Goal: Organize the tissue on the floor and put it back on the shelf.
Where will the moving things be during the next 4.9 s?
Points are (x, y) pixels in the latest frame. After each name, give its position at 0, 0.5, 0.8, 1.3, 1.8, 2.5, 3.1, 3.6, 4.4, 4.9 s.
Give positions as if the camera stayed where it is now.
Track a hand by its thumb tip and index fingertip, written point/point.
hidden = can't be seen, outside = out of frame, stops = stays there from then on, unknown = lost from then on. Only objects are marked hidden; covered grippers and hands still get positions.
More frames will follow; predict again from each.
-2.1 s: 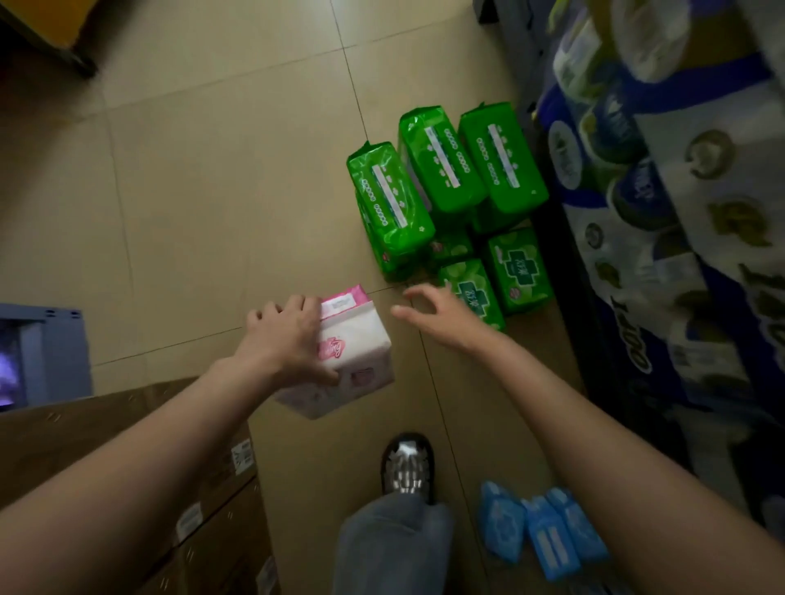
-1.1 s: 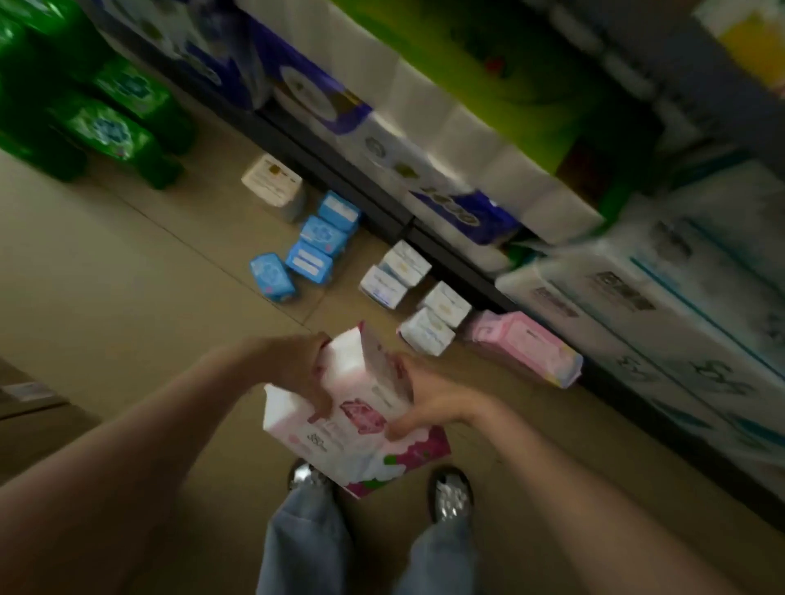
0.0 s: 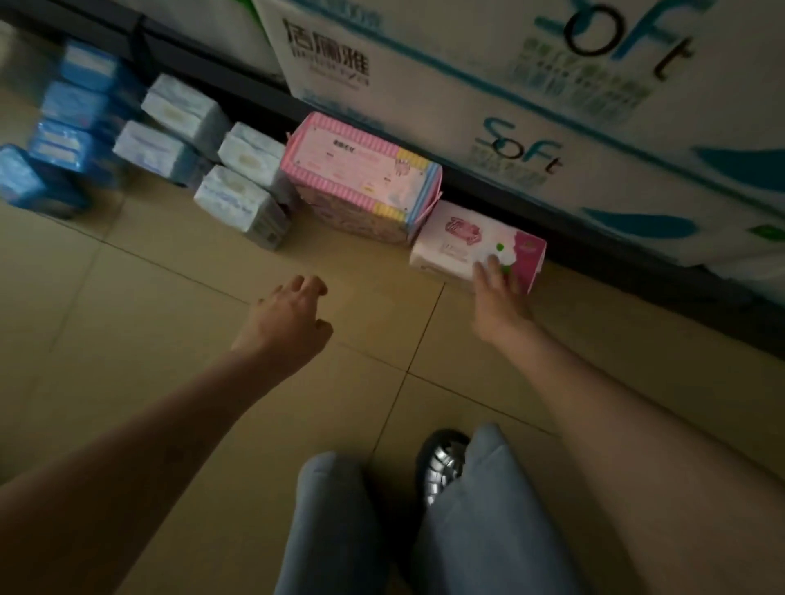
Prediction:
right hand: (485, 308)/(476, 257) outside unknown

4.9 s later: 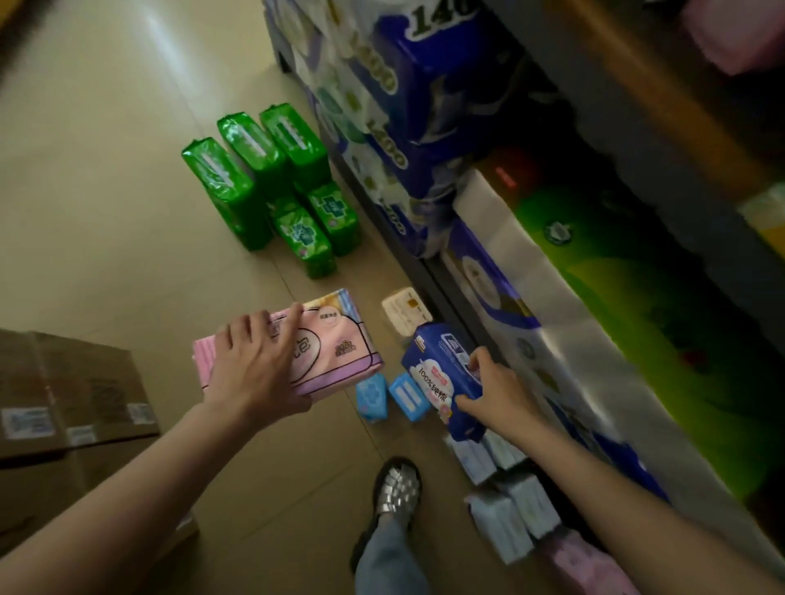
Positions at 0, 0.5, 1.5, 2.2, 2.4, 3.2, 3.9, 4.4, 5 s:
pink cartoon handbag-print pack: (298, 350) (263, 306) (320, 325) (413, 430) (477, 520) outside outside stops
dark blue cotton pad pack: (444, 378) (367, 263) (406, 308) stops
left hand: (307, 411)/(288, 309) (258, 354)/(254, 282) (294, 345)/(330, 294) (359, 393)/(393, 347) (372, 469)/(416, 424) (537, 593)/(576, 568) outside outside outside
right hand: (452, 400)/(472, 371) (379, 280)/(388, 265) (340, 334)/(341, 309) (421, 472)/(448, 435) (474, 575)/(509, 544) outside outside unknown

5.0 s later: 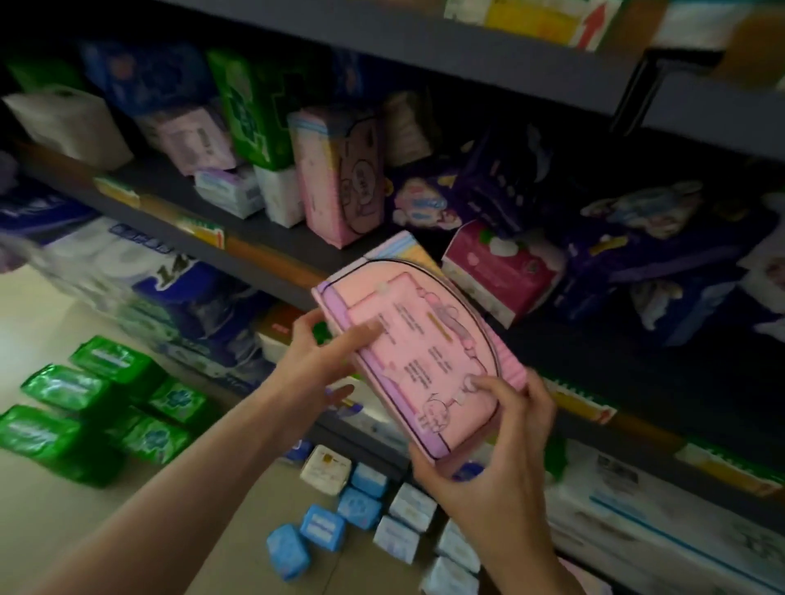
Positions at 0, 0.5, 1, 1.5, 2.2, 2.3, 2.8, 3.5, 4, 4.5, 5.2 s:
pink cartoon handbag-print pack with heart: (420, 350) (402, 502) (475, 531) (489, 526) outside stops
purple 420 pad pack: (638, 227) (638, 227) (638, 227) (638, 227) (638, 227) (638, 227) (638, 227) (600, 253) (473, 378) (376, 393) (372, 373)
left hand: (394, 325)/(347, 304) (401, 457)/(388, 451) (453, 497)/(446, 523) (474, 578)/(489, 537) (575, 567)/(585, 556) (632, 556)/(643, 541) (628, 351)/(624, 318) (510, 331)/(497, 301) (493, 450)/(479, 371) (392, 396)/(374, 362) (395, 364)/(364, 341)
right hand: (406, 458)/(459, 375) (454, 482)/(439, 453) (511, 594)/(511, 516) (502, 572)/(500, 532) outside/(567, 567) (640, 570)/(650, 543) (736, 402)/(775, 348) (623, 299)/(646, 273) (529, 346)/(524, 327) (496, 313)/(491, 242) (535, 303)/(524, 295)

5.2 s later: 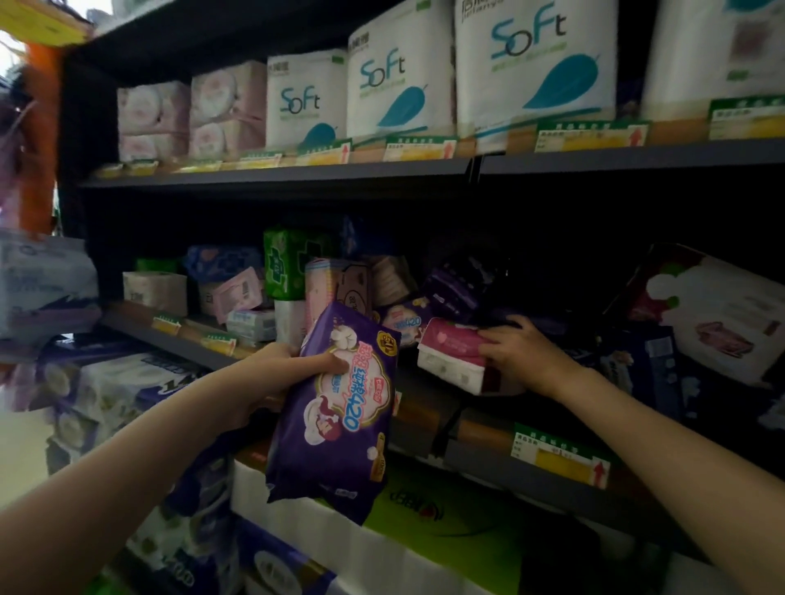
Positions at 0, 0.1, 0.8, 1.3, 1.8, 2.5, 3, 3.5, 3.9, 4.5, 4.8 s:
purple 420 pad pack: (337, 411) (331, 399) (308, 459) outside outside outside outside outside outside outside outside
white and magenta floral pack: (464, 357) (463, 343) (434, 354) outside outside outside outside outside outside outside outside
left hand: (353, 365)/(332, 374) (348, 353)/(323, 361) (332, 422)/(314, 415) (117, 581)/outside outside outside outside outside outside outside outside
right hand: (504, 382)/(489, 368) (487, 347)/(482, 339) (410, 396)/(428, 305) outside/(239, 568) outside outside outside outside outside outside outside

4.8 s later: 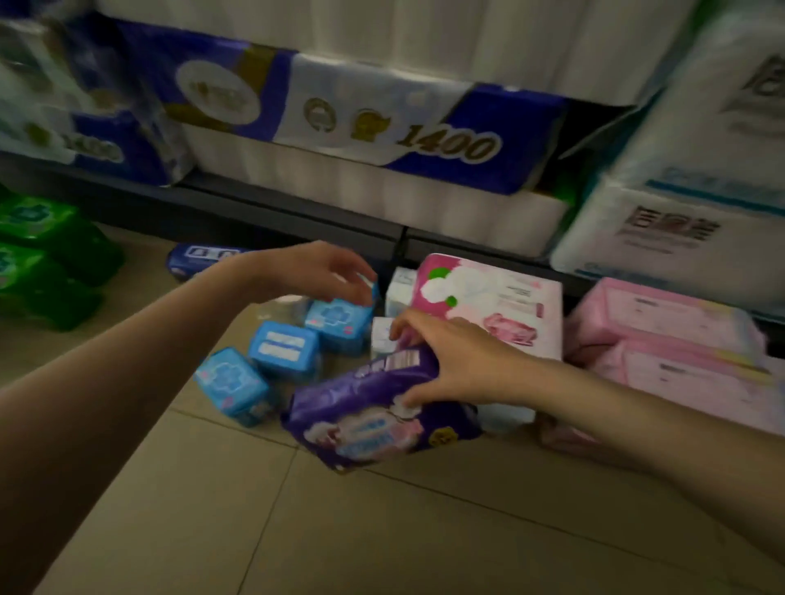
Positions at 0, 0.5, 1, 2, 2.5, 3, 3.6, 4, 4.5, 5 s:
purple 420 pad pack: (380, 415) (686, 513) (597, 438) (215, 279) (328, 249) outside outside outside outside outside
white and magenta floral pack: (491, 307) (476, 317) (475, 314) (468, 312) (468, 312) (468, 312) (468, 312) (468, 312) (468, 312) (462, 319)
left hand: (380, 311)/(379, 285) (517, 391)/(561, 308) (497, 349)/(485, 285) (169, 280)/(155, 233) (274, 349)/(249, 304) (740, 280)/(729, 215) outside outside (589, 289)/(591, 266) (423, 319)/(376, 277)
right hand: (394, 400)/(387, 335) (695, 496)/(691, 441) (604, 418)/(608, 381) (249, 292)/(254, 272) (367, 233)/(373, 215) outside outside outside outside (489, 345)/(516, 277)

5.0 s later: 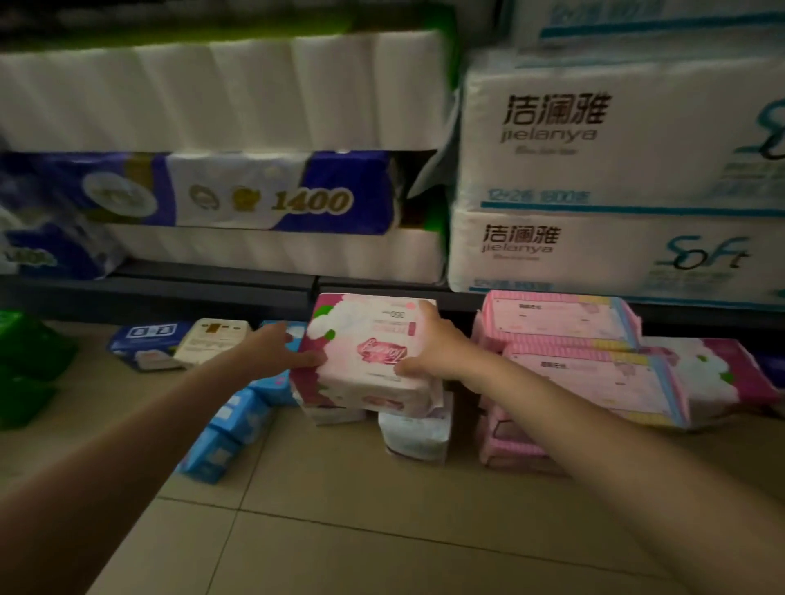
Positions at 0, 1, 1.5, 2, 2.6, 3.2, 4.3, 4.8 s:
white and magenta floral pack: (368, 352) (738, 154) outside outside hidden hidden hidden hidden
left hand: (325, 358)/(286, 327) (595, 306)/(586, 275) (592, 405)/(608, 340) (630, 293)/(646, 265) outside outside outside unknown
right hand: (386, 372)/(411, 304) (725, 158)/outside (762, 447)/(696, 365) outside outside outside outside unknown

